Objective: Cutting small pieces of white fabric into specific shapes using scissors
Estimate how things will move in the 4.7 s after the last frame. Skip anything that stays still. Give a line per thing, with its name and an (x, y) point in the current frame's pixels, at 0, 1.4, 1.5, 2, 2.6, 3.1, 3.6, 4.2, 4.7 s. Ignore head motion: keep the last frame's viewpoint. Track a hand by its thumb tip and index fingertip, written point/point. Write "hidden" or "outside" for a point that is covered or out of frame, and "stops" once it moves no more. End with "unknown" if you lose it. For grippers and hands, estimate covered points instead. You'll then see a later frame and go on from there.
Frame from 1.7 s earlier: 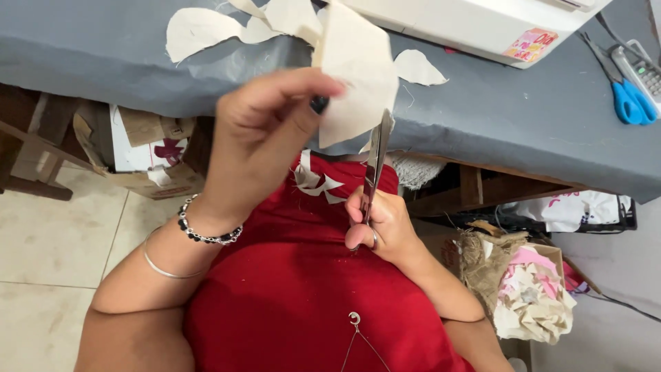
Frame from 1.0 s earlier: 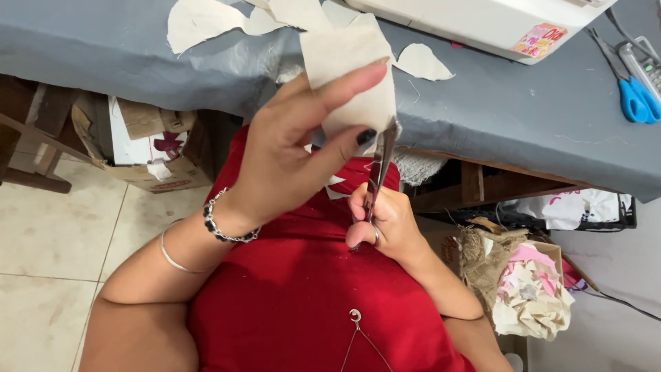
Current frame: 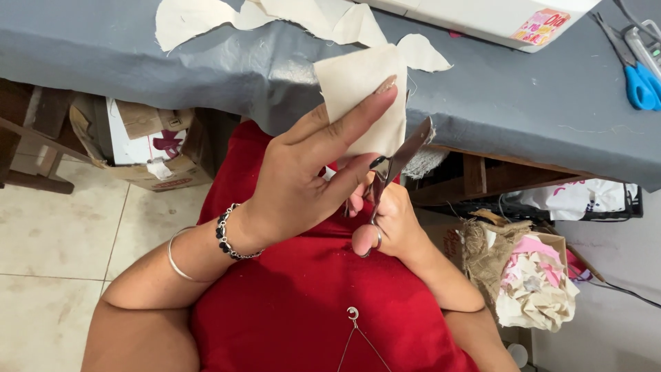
silver metal scissors: (380, 178) (373, 180) (372, 179) (373, 183) (363, 186) (362, 191) stops
white fabric piece: (364, 98) (363, 85) (360, 86) (363, 115) (350, 122) (354, 146) (347, 145) (349, 151) (352, 146)
left hand: (366, 149)/(383, 104) (327, 149)/(388, 52) (328, 147)/(390, 47) (314, 163)/(402, 92) (301, 162)/(400, 92) (293, 179)/(400, 131) (284, 179)/(398, 118) (277, 180)/(399, 127) (277, 183)/(401, 117)
right hand: (367, 246)/(359, 212) (365, 246)/(364, 222) (364, 245)/(365, 221) (367, 251)/(359, 222) (361, 252)/(361, 226) stops

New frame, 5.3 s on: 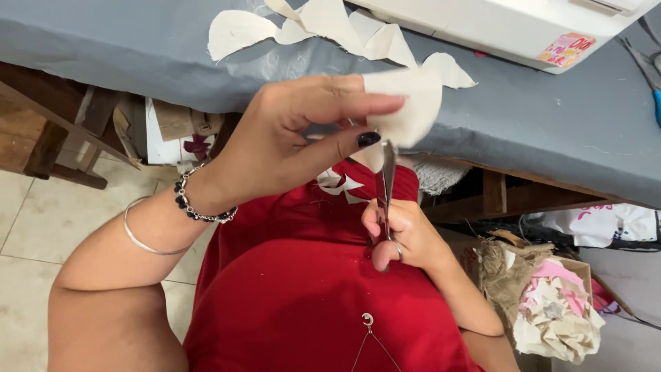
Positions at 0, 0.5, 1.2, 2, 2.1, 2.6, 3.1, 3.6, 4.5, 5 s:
silver metal scissors: (387, 198) (393, 194) (399, 179) (390, 182) stops
white fabric piece: (401, 116) (403, 120) (402, 131) (389, 125) (390, 125) (392, 120) (387, 115) (381, 117) (373, 135) (366, 135)
left hand: (362, 125)/(394, 104) (375, 150)/(395, 111) (391, 157)/(403, 117) (380, 156)/(383, 135) (380, 157)/(381, 135) (388, 157)/(380, 128) (385, 155)/(376, 125) (369, 155)/(367, 127) (375, 163)/(390, 130) (367, 162)/(390, 128)
right hand: (386, 261)/(378, 234) (385, 258)/(376, 229) (387, 254)/(375, 228) (383, 245)/(370, 223) (380, 244)/(370, 222) (383, 239)/(375, 224) (379, 236)/(375, 225) (374, 241)/(376, 225) (371, 250)/(372, 225) (367, 249)/(373, 224)

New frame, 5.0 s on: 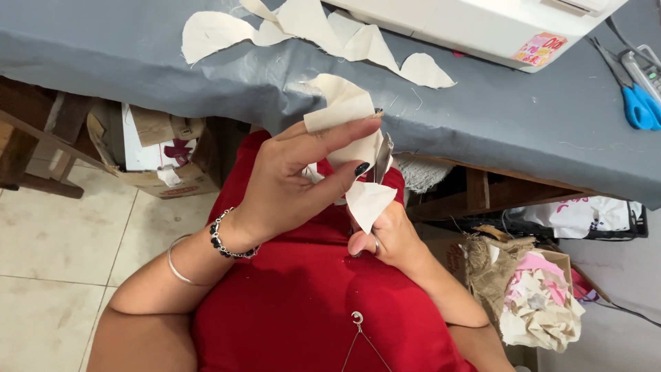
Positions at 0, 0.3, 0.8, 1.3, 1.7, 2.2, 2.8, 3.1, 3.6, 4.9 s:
silver metal scissors: (375, 180) (374, 179) (374, 184) (373, 188) (375, 190) (374, 188) (369, 191) (369, 194) (368, 196) (356, 200)
white fabric piece: (349, 134) (347, 136) (347, 133) (347, 117) (360, 116) (363, 103) (358, 106) (369, 121) (357, 141) (355, 162)
left hand: (351, 162)/(373, 127) (350, 161)/(371, 123) (347, 161)/(373, 113) (338, 158)/(376, 97) (342, 175)/(386, 117) (333, 168)/(388, 109) (303, 163)/(393, 110) (329, 182)/(407, 125) (304, 177)/(405, 122) (306, 177)/(402, 136)
right hand: (355, 249)/(360, 224) (355, 250)/(350, 212) (357, 249)/(369, 230) (345, 244)/(367, 231) (363, 255)/(363, 228) (358, 250)/(366, 231) (356, 251)/(365, 232) (367, 255)/(362, 232) (357, 247)/(365, 235) (357, 261)/(354, 237)

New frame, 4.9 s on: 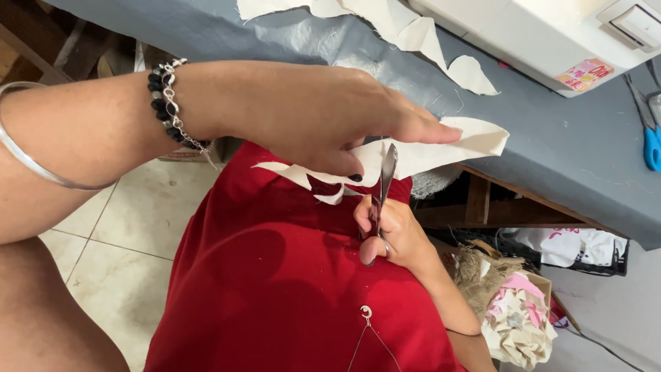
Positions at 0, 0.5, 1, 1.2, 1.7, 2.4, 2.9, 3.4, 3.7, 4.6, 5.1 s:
silver metal scissors: (380, 194) (379, 196) (379, 196) (380, 197) (379, 196) (395, 190) (403, 186) (400, 182) stops
white fabric piece: (405, 155) (400, 152) (399, 160) (400, 162) (400, 160) (444, 107) (425, 119) (419, 115) (418, 116) (414, 118) (410, 113)
left hand: (349, 162)/(461, 137) (350, 149)/(457, 136) (345, 159)/(457, 145) (347, 163)/(457, 144) (345, 164)/(460, 138) (398, 148)/(433, 95) (396, 146)/(422, 111) (408, 146)/(418, 110) (407, 149)/(415, 117) (409, 150)/(402, 137) (406, 149)/(400, 116)
right hand: (375, 255)/(369, 231) (372, 257)/(373, 234) (366, 253)/(370, 234) (373, 258)/(373, 233) (371, 249)/(373, 233) (385, 250)/(369, 224) (390, 247)/(374, 219) (386, 241)/(372, 212) (390, 239)/(372, 212) (398, 233)/(376, 214) (388, 233)/(376, 210)

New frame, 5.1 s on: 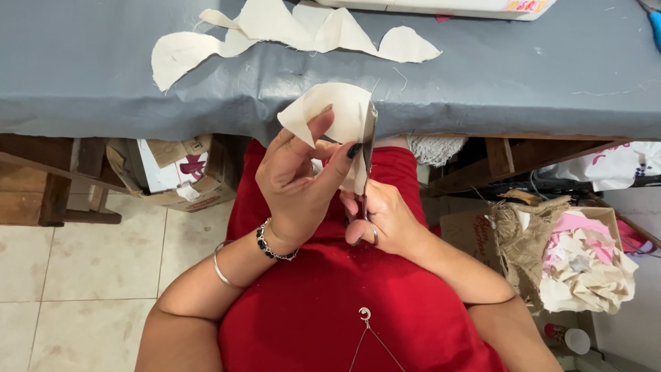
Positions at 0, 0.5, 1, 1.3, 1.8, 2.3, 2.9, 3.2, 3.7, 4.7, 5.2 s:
white fabric piece: (337, 114) (338, 112) (328, 112) (322, 118) (328, 128) (328, 139) (332, 146) (331, 141) (324, 137) (306, 134) (308, 153)
left hand: (348, 148)/(327, 120) (350, 148)/(328, 115) (336, 150)/(322, 116) (326, 145)/(319, 122) (348, 157)/(347, 136) (337, 165)/(331, 117) (345, 173)/(336, 126) (343, 170)/(333, 121) (334, 168)/(329, 114) (298, 170)/(340, 102) (293, 177)/(347, 128)
right hand: (358, 235)/(354, 211) (352, 228)/(361, 213) (361, 237)/(367, 216) (358, 239)/(366, 217) (361, 243)/(366, 217) (361, 239)/(365, 218) (364, 244)/(364, 217) (364, 240)/(367, 219) (363, 241)/(370, 219) (361, 240)/(369, 224) (364, 248)/(366, 223)

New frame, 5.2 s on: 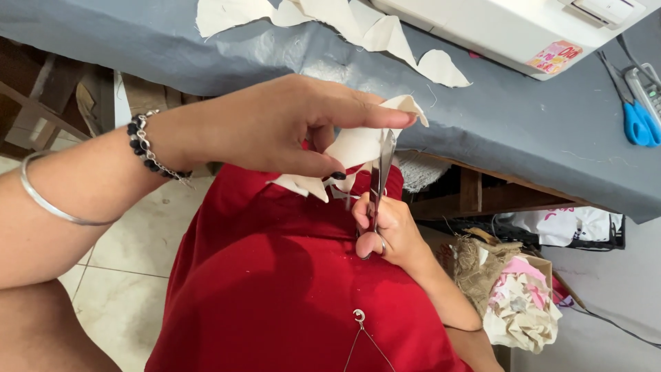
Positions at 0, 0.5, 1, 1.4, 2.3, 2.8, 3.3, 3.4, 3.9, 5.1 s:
white fabric piece: (359, 143) (342, 139) (365, 122) (363, 119) (370, 148) (371, 154) (368, 158) (368, 162) (368, 165) (364, 170)
left hand: (331, 163)/(410, 128) (308, 159)/(392, 136) (350, 132)/(362, 81) (373, 133)/(333, 149) (368, 157)/(337, 168) (370, 159)/(345, 172) (365, 161)/(340, 173) (366, 163)/(350, 180) (375, 153)/(347, 164) (366, 149)/(347, 165)
right hand: (369, 249)/(366, 227) (364, 252)/(367, 232) (354, 237)/(367, 227) (353, 241)/(363, 223) (369, 243)/(367, 226) (374, 246)/(366, 224) (376, 252)/(363, 225) (377, 251)/(361, 223) (374, 249)/(364, 224) (368, 248)/(368, 227)

